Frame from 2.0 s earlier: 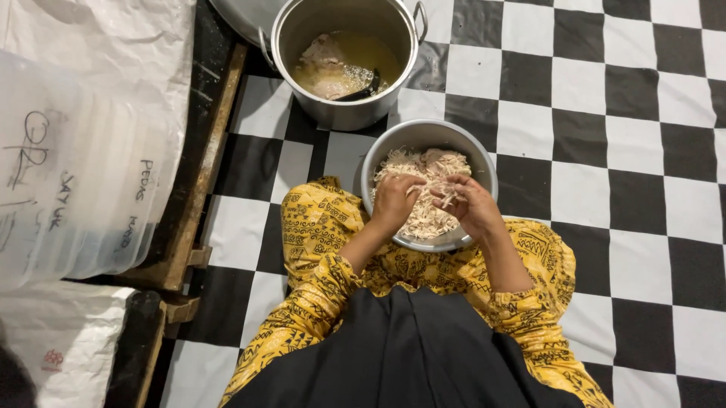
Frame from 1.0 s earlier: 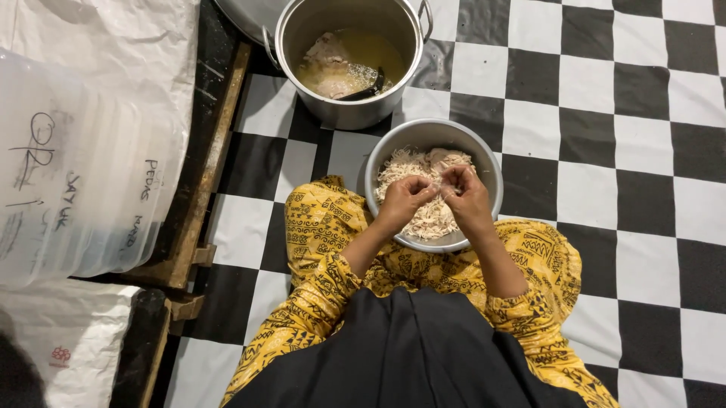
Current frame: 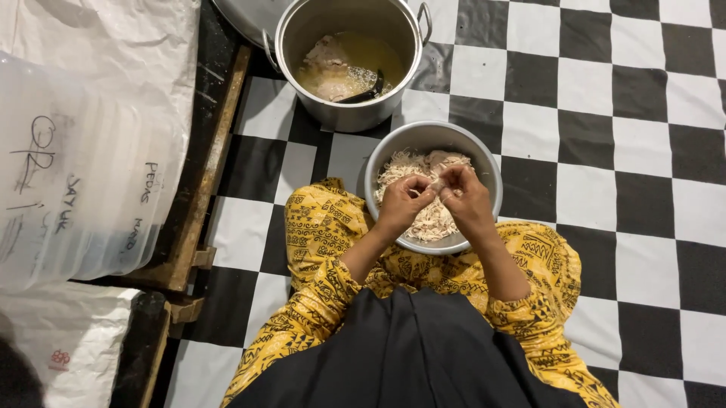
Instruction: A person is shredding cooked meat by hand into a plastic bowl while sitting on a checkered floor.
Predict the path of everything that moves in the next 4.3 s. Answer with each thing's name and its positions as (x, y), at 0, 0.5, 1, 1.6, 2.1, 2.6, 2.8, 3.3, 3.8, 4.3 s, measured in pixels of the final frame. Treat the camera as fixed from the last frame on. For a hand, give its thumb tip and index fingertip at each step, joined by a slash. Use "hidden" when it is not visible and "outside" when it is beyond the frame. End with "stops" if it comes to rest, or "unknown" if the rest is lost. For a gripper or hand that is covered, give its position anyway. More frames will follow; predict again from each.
left hand: (438, 195)/(437, 188) (439, 195)/(436, 188) (434, 196)/(434, 190) (435, 194)/(433, 189) (434, 195)/(433, 189) (432, 197)/(432, 191) (434, 195)/(434, 188) (435, 194)/(433, 190) (444, 187)/(438, 185) (435, 212)/(431, 210)
right hand: (444, 192)/(442, 178) (449, 189)/(448, 177) (441, 194)/(440, 182) (444, 191)/(442, 181) (441, 193)/(441, 186) (438, 196)/(438, 186) (453, 187)/(442, 183) (451, 188)/(443, 183) (456, 185)/(451, 180) (479, 193)/(477, 188)

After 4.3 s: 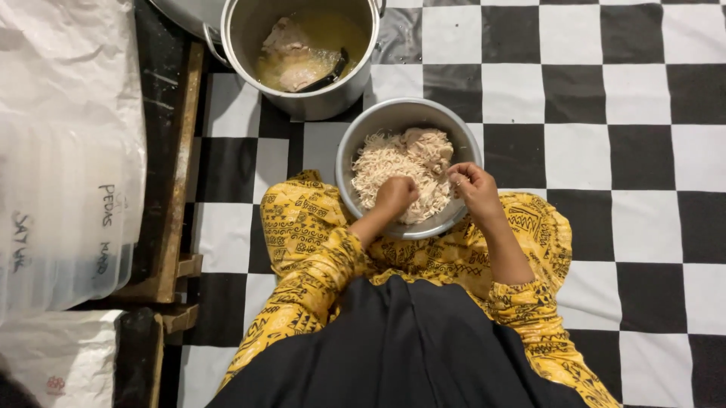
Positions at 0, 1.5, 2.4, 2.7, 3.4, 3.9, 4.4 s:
piece of cooked chicken: (413, 192) (420, 175) (410, 144) (406, 143) (398, 160) (402, 170) (428, 164)
left hand: (417, 197)/(413, 195) (416, 179)/(419, 163) (411, 151)/(414, 111) (400, 149)/(402, 120) (394, 157)/(385, 122) (411, 170)/(396, 131) (426, 156)/(419, 134)
right hand: (452, 177)/(449, 172) (413, 191)/(422, 163) (415, 145)/(417, 137) (416, 146)/(412, 134) (408, 162)/(408, 155) (407, 176)/(409, 167) (441, 175)/(444, 167)

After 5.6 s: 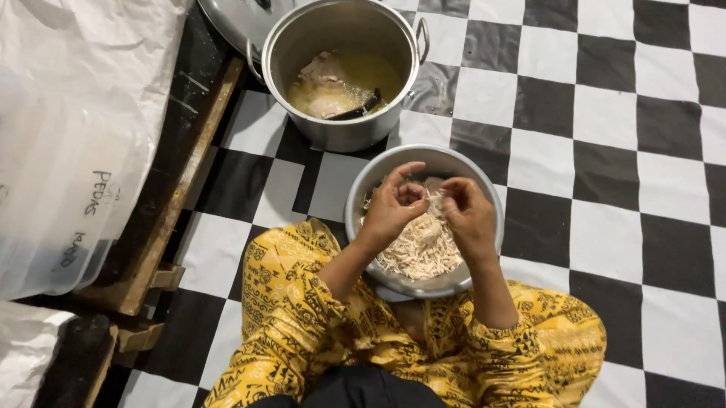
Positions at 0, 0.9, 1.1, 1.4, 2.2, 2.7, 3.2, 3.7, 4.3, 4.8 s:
left hand: (428, 204)/(419, 161) (430, 214)/(422, 172) (428, 211)/(417, 166) (427, 212)/(419, 168) (426, 209)/(415, 163) (424, 211)/(421, 166) (431, 220)/(424, 216) (434, 225)/(430, 223) (418, 215)/(416, 206) (424, 219)/(424, 211)
right hand: (445, 201)/(444, 186) (438, 212)/(441, 201) (449, 206)/(445, 201) (436, 214)/(438, 201) (448, 205)/(442, 202) (438, 212)/(440, 199) (469, 201)/(466, 191) (446, 225)/(447, 207) (435, 222)/(436, 209) (451, 212)/(445, 204)

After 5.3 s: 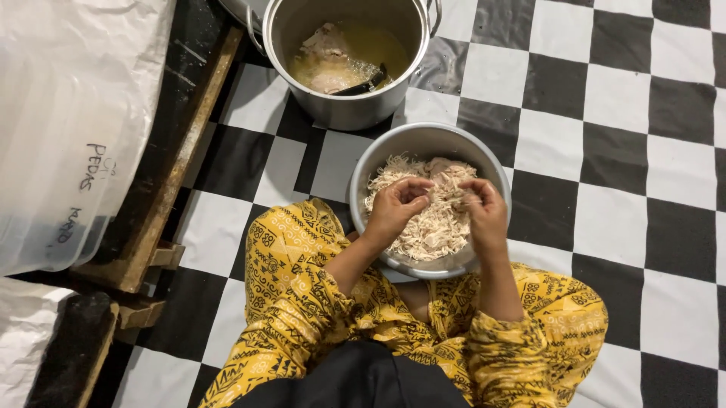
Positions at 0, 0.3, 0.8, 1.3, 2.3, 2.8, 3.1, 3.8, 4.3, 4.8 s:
piece of cooked chicken: hidden hidden hidden hidden (444, 219) (447, 204) (436, 184) (443, 193) (432, 185) (430, 186)
left hand: (430, 203)/(431, 185) (430, 207)/(431, 186) (431, 209)/(425, 173) (430, 209)/(427, 170) (438, 232)/(445, 230) (444, 209)/(447, 189) (432, 188)/(434, 167) (442, 195)/(438, 172) (433, 199)/(434, 163) (433, 199)/(431, 164)
right hand: (462, 198)/(460, 188) (434, 209)/(440, 199) (435, 210)/(439, 197) (437, 210)/(442, 200) (472, 190)/(471, 180) (448, 211)/(456, 192) (469, 210)/(467, 196) (444, 204)/(446, 197) (471, 200)/(473, 180) (468, 197)/(482, 178)

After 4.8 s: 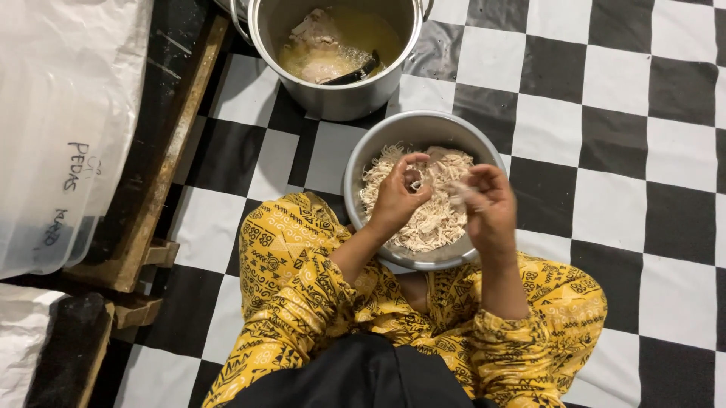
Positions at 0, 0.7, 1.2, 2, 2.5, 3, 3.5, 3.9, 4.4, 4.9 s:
piece of cooked chicken: (424, 178) (434, 182) (439, 184) (435, 192) (438, 192) (438, 187) (431, 187) (436, 194) stops
right hand: (463, 188)/(477, 168) (460, 191)/(458, 189) (467, 190)/(460, 184) (439, 198)/(444, 186) (439, 197)/(452, 175) (449, 195)/(452, 192) (467, 193)/(461, 179) (442, 197)/(449, 183) stops

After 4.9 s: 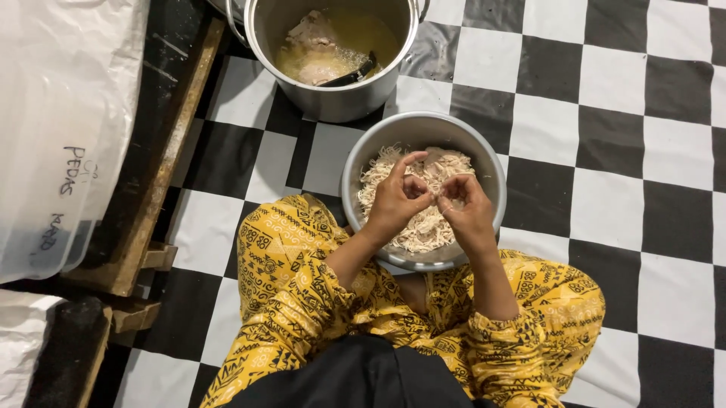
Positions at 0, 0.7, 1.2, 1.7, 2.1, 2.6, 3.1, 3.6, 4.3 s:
piece of cooked chicken: hidden hidden hidden hidden (425, 202) (431, 203) (439, 214) (449, 192) (437, 178)
left hand: (432, 197)/(422, 153) (434, 198)/(424, 156) (433, 195)/(423, 152) (422, 202)/(428, 188) (426, 213)/(425, 201) (424, 211)/(430, 186) (431, 220)/(425, 189) (438, 197)/(442, 182) (431, 180)/(430, 177)
right hand: (439, 200)/(443, 188) (452, 195)/(447, 183) (454, 199)/(448, 184) (465, 185)/(466, 176) (475, 191)/(476, 182) (427, 221)/(435, 194) (443, 217)/(450, 199) (452, 199)/(465, 179) (463, 181)/(462, 171)

